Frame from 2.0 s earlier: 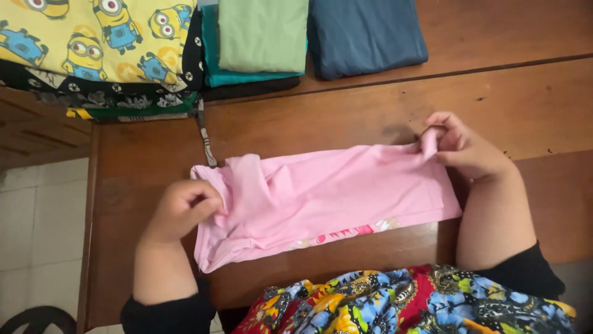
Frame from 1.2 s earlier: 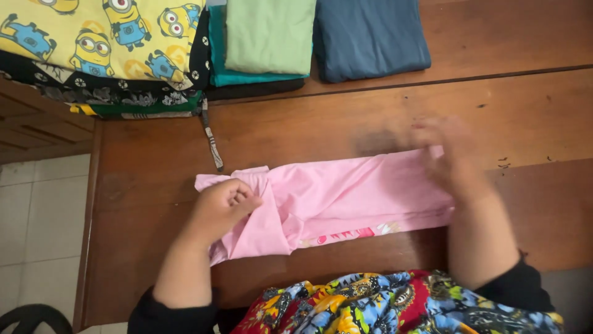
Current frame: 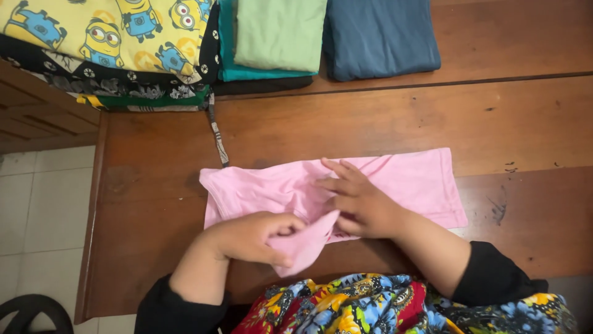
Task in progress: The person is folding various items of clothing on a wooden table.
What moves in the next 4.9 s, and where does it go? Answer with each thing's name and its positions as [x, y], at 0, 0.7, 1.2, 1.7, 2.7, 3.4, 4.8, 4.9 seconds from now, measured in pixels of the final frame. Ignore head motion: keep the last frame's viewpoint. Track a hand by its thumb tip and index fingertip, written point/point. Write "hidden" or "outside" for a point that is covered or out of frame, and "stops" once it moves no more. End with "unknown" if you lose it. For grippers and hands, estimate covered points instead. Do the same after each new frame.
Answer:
pink cartoon-print shirt: [320, 199] [322, 201] [326, 198] [328, 197] stops
left hand: [295, 266]/[308, 235] [242, 196]/[245, 189] [238, 179]/[241, 171] [256, 176]/[255, 177] [311, 215]/[298, 206] [304, 202]/[294, 209] [308, 208]/[292, 164] [308, 208]/[292, 164]
right hand: [330, 223]/[323, 211] [377, 202]/[383, 202] [419, 193]/[407, 170] [441, 147]/[442, 145] [432, 182]/[440, 182] [429, 180]/[429, 138] [430, 185]/[443, 179] [432, 183]/[443, 162]

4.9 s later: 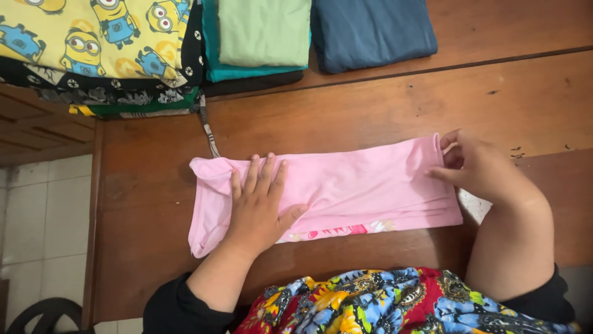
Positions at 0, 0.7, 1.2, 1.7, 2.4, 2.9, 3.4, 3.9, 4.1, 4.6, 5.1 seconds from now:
pink cartoon-print shirt: [326, 193] [325, 194] [324, 195] [324, 196] [316, 186] [303, 171] [322, 185] [307, 196] [310, 189] [312, 215] [313, 219]
left hand: [303, 207]/[284, 163] [303, 207]/[284, 163] [299, 210]/[273, 164] [265, 220]/[235, 157] [331, 196]/[376, 223] [324, 238]/[351, 252] [349, 271]/[356, 267] [274, 214]/[314, 188] [289, 170]/[308, 164] [330, 233]/[317, 194] [336, 237]/[319, 174]
right hand: [431, 175]/[442, 152] [442, 183]/[443, 143] [334, 234]/[323, 178] [402, 189]/[416, 174] [389, 223]/[352, 203] [371, 211]/[346, 157] [377, 224]/[334, 217] [359, 227]/[337, 178] [346, 200]/[357, 139] [334, 212]/[322, 190] [332, 262]/[325, 233]

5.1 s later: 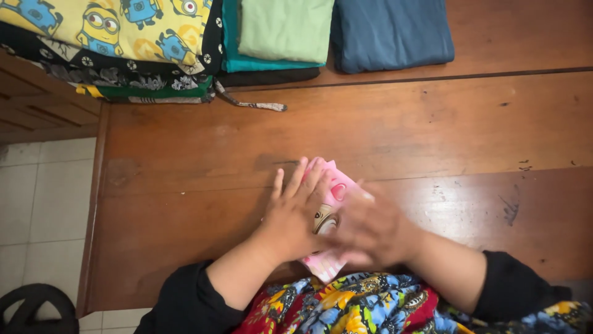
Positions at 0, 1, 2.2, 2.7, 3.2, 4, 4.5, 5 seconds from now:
pink cartoon-print shirt: [322, 217] [318, 208] [317, 177] [313, 198] [316, 198] [337, 199] [330, 189] [333, 188]
left hand: [343, 236]/[330, 173] [348, 241]/[335, 178] [329, 237]/[334, 234] [297, 182]/[281, 149] [297, 177]/[280, 146] [317, 235]/[327, 183] [305, 199]/[318, 186] [304, 199]/[319, 184]
right hand: [338, 261]/[333, 231] [332, 260]/[328, 183] [361, 228]/[365, 182] [347, 206]/[348, 169] [365, 182]/[365, 179] [385, 254]/[365, 231] [357, 238]/[330, 218] [359, 239]/[332, 217]

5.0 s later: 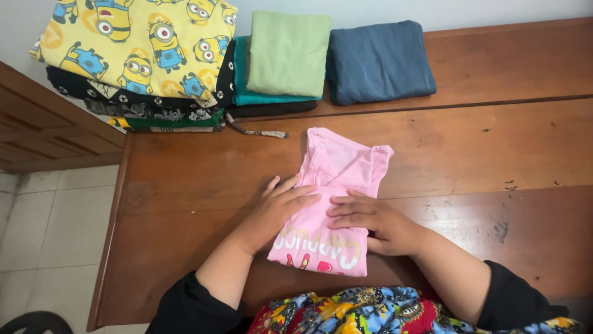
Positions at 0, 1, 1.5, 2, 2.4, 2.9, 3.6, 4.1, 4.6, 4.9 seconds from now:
pink cartoon-print shirt: [331, 202] [333, 206] [336, 191] [334, 192] [335, 191] [335, 191] [336, 194] [338, 199] [336, 173] [333, 162]
left hand: [305, 213]/[319, 200] [304, 210]/[320, 204] [312, 227]/[314, 211] [313, 223]/[313, 210] [313, 223]/[314, 208] [312, 222]/[313, 209] [312, 228]/[314, 209] [310, 223]/[314, 211] [313, 193]/[308, 192] [308, 186]/[313, 176]
right hand: [354, 245]/[330, 227] [347, 245]/[331, 216] [356, 215]/[345, 192] [359, 214]/[346, 191] [358, 214]/[346, 194] [354, 213]/[343, 196] [354, 220]/[344, 197] [357, 222]/[356, 209] [354, 194]/[341, 191] [357, 177]/[351, 161]

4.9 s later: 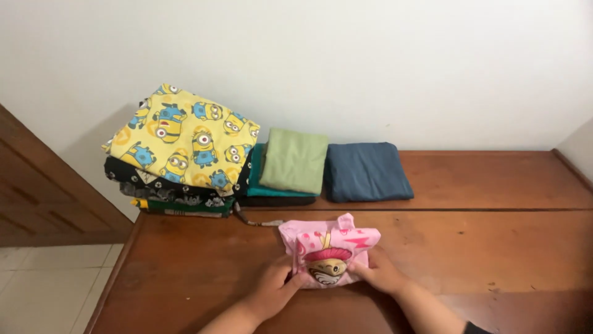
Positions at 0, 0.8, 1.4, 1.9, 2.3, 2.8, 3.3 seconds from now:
pink cartoon-print shirt: [329, 252] [334, 247] [322, 239] [319, 301] [319, 297] stops
left hand: [308, 274]/[311, 265] [302, 269]/[302, 240] [312, 287]/[316, 265] [329, 327]/[331, 276] [325, 308]/[316, 260] [324, 309]/[312, 259] [323, 305]/[310, 256]
right hand: [350, 268]/[343, 253] [357, 266]/[378, 217] [344, 285]/[338, 248] outside/[335, 326] [337, 315]/[324, 283] outside/[316, 296] [346, 326]/[321, 278]

